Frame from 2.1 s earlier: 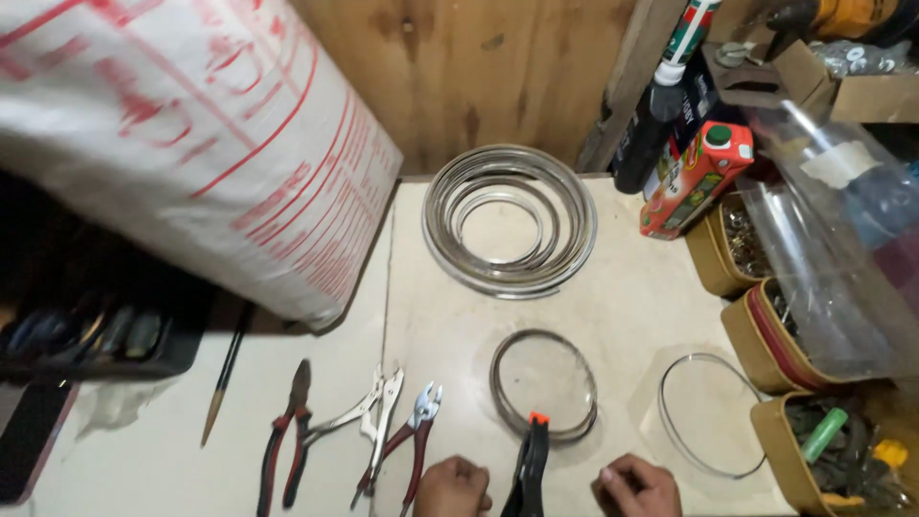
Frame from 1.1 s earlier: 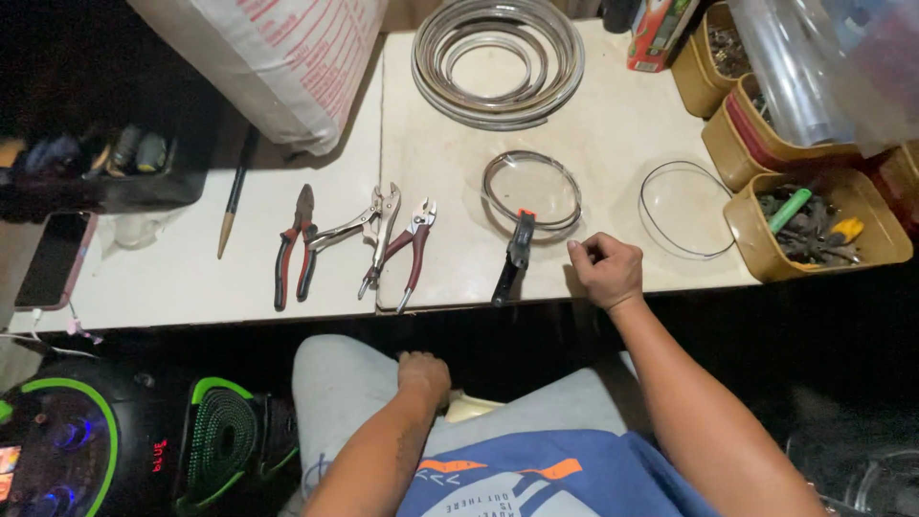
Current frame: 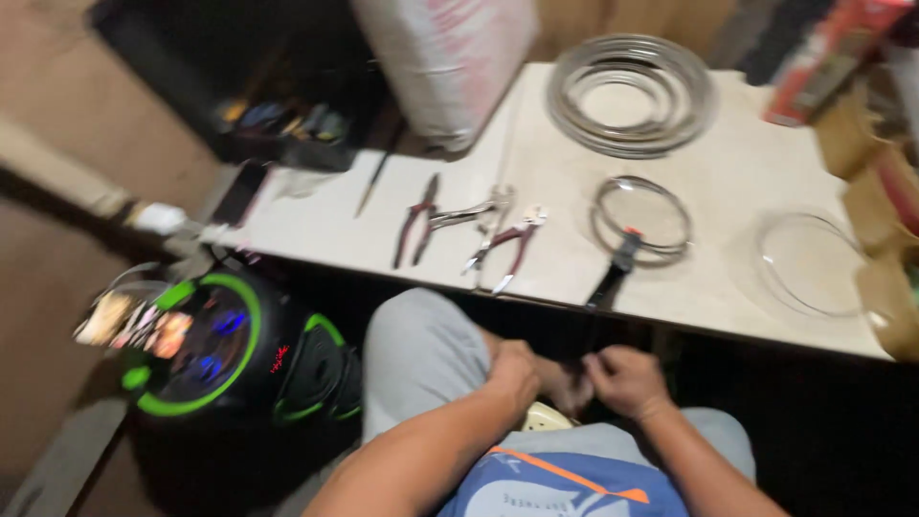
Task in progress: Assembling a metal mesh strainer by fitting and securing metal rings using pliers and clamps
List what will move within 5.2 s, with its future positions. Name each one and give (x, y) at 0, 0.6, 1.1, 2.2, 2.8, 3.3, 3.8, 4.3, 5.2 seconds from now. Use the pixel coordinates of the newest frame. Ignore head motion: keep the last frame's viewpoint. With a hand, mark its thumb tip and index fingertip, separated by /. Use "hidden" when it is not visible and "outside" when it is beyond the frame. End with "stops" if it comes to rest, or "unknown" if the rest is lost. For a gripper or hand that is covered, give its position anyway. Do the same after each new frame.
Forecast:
left hand: (542, 342)/(539, 336) (540, 350)/(533, 338) (534, 383)/(526, 350) (535, 395)/(537, 368) (512, 360)/(496, 343) (176, 329)/(118, 297) (177, 321)/(116, 289) (178, 319)/(115, 289) (520, 389)/(490, 348)
right hand: (603, 331)/(613, 351) (541, 334)/(555, 355) (535, 340)/(554, 363) (541, 375)/(555, 396) (537, 376)/(548, 395) (534, 374)/(542, 388) stops

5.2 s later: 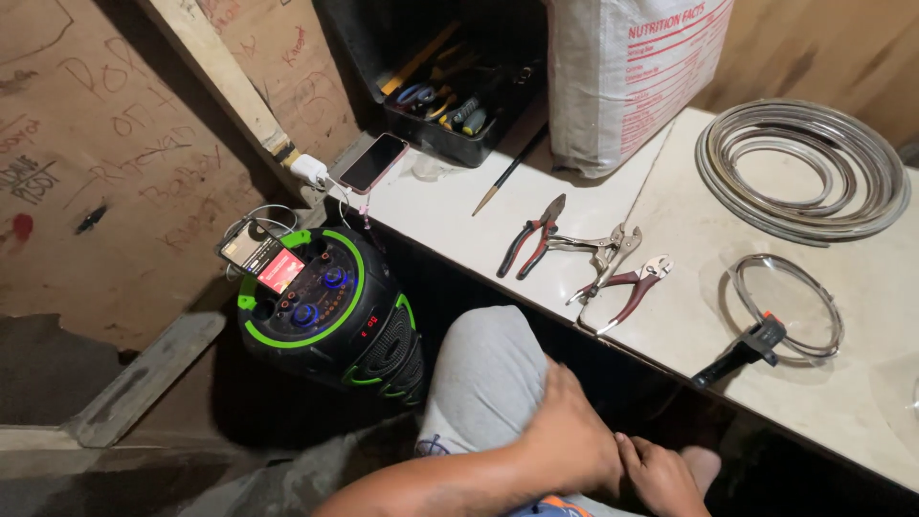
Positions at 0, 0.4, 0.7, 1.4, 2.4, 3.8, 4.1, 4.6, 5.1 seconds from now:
left hand: (605, 452)/(580, 397) outside/(613, 498) outside/(604, 497) (485, 401)/(486, 389) (459, 374)/(459, 378) (439, 405)/(431, 413) (485, 373)/(480, 378) (453, 387)/(451, 389) (570, 375)/(573, 364)
right hand: (620, 438)/(620, 450) (620, 436)/(621, 444) (637, 446)/(640, 435) (803, 470)/(814, 459) (802, 460)/(841, 467) (808, 474)/(808, 470) (793, 464)/(827, 462) (830, 436)/(861, 459) (829, 305)/(861, 302)

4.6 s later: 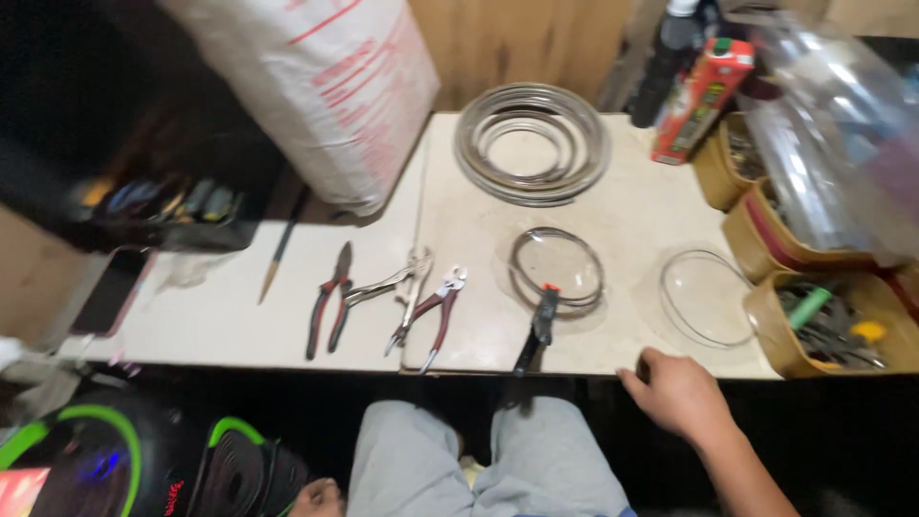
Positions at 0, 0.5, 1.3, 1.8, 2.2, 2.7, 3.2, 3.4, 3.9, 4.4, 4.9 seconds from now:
metal ring assembly with clear sheet and black spring clamp: (556, 269) (557, 266) (564, 299) (577, 308) (556, 349) (562, 322) (547, 289) (548, 288) (552, 288) (551, 305) (549, 304)
silver locking pliers: (404, 284) (404, 284) (404, 284) (404, 284) (404, 284) (404, 284) (404, 281) (405, 282) (362, 285) (467, 400) (499, 418)
left hand: (331, 479)/(332, 480) (418, 423)/(418, 410) (477, 402)/(475, 388) (515, 412)/(514, 399) (527, 375)/(525, 367) (462, 301)/(446, 286) (373, 298)/(376, 280) (375, 284)/(376, 279) (337, 279)/(373, 284) (447, 456)/(490, 402) (502, 488)/(524, 433)
right hand: (620, 373)/(646, 379) (586, 260)/(608, 245) (603, 309)/(599, 317) (593, 346)/(584, 342) (557, 412)/(550, 401) (580, 367)/(566, 367) (552, 345)/(561, 322) (554, 343)/(562, 324) (564, 342)/(573, 328) (553, 364)/(561, 350) (550, 350)/(556, 350)

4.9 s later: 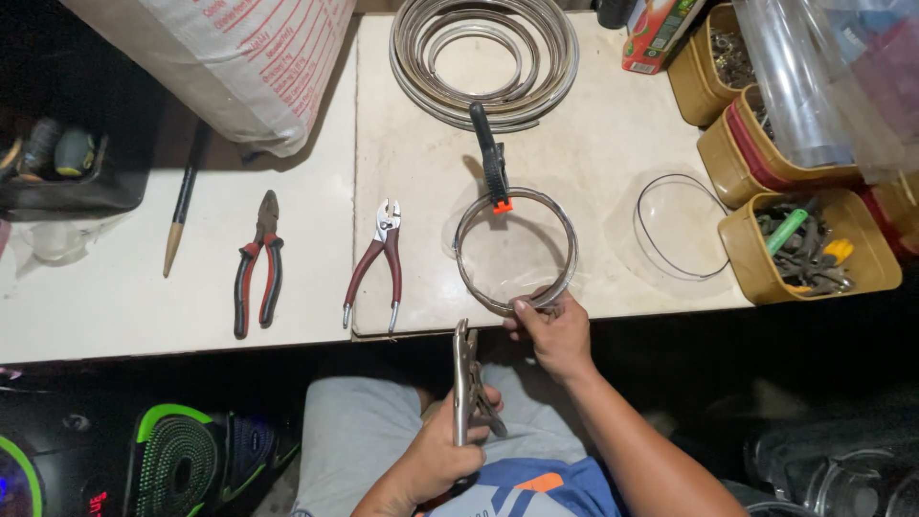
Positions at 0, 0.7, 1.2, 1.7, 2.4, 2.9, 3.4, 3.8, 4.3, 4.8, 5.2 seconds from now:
metal ring assembly with clear sheet and black spring clamp: (515, 251) (515, 247) (520, 249) (523, 249) (524, 247) (524, 250) (522, 248) (529, 247) (537, 259) stops
silver locking pliers: (467, 383) (497, 363) (492, 366) (495, 366) (508, 357) (512, 356) (508, 358) (499, 365) (487, 364) (512, 367) (516, 363)
left hand: (475, 457)/(495, 396) (505, 432)/(514, 377) (501, 432)/(508, 378) (504, 432)/(509, 382) (514, 422)/(518, 351) (515, 421)/(520, 377) (512, 423)/(517, 388) (507, 428)/(516, 387) (495, 431)/(504, 391) (514, 435)/(522, 396) (519, 430)/(524, 392)
right hand: (518, 303)/(525, 301) (518, 297)/(523, 299) (522, 310)/(520, 301) (518, 293)/(524, 303) (520, 289)/(532, 300) (521, 288)/(518, 291) (526, 311)/(526, 303) (528, 303)/(533, 301) stops

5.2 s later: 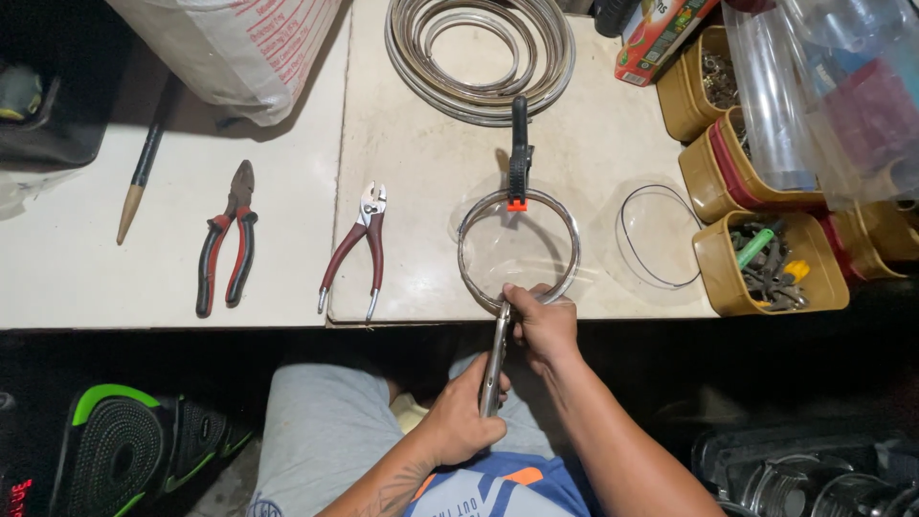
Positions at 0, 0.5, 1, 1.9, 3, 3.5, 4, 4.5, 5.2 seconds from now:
silver locking pliers: (495, 358) (497, 359) (496, 360) (483, 372) (483, 372) (484, 371) (485, 372) (484, 369) (488, 361)
left hand: (494, 425)/(501, 388) (498, 425)/(504, 386) (499, 415)/(502, 394) (484, 427)/(489, 406) (481, 433)/(490, 400) (481, 434)/(493, 398) (481, 429)/(488, 408) (483, 421)/(483, 409) (499, 391)/(485, 406)
right hand: (507, 286)/(517, 302) (507, 286)/(517, 302) (505, 287)/(522, 306) (504, 314)/(507, 332) (509, 312)/(506, 326) (509, 313)/(516, 335) (518, 311)/(514, 338) (520, 312)/(511, 336) (468, 478)/(460, 446)

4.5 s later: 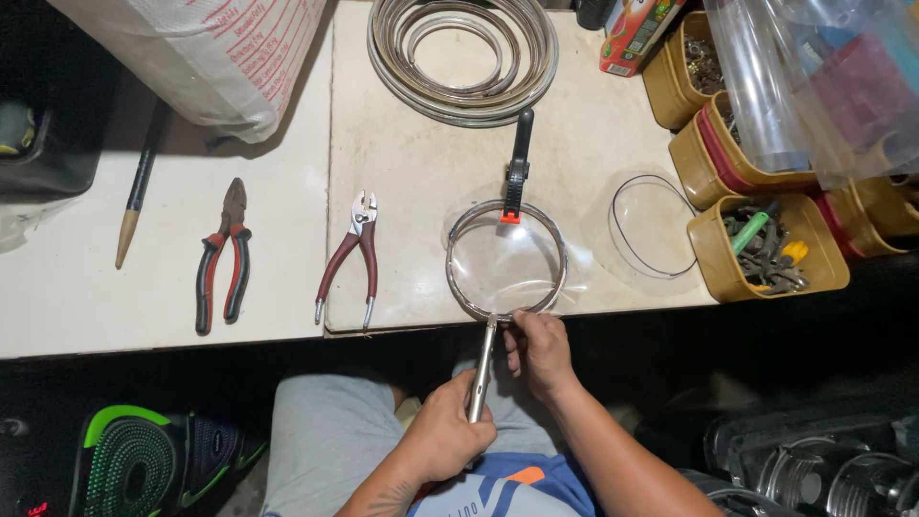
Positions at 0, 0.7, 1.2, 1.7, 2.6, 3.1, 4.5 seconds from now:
metal ring assembly with clear sheet and black spring clamp: (507, 261) (510, 254) (513, 247) (530, 247) (534, 260) (526, 272) (533, 268)
silver locking pliers: (482, 371) (486, 362) (491, 345) (512, 357) (544, 371) (539, 385) (538, 378)
maroon-handled slip-joint pliers: (356, 243) (356, 243) (356, 243) (361, 247) (448, 366) (460, 364) (470, 366)
left hand: (484, 422)/(484, 410) (498, 391)/(485, 407) (492, 379)/(472, 391) (377, 300)/(345, 259) (451, 401)/(468, 378) (455, 390)/(483, 368) (460, 390)/(489, 375)
right hand: (517, 312)/(509, 335) (471, 480)/(460, 448) (476, 438)/(455, 438) (484, 436)/(487, 446) (516, 462)/(541, 467) (548, 479)/(535, 481) (512, 474)/(528, 480)

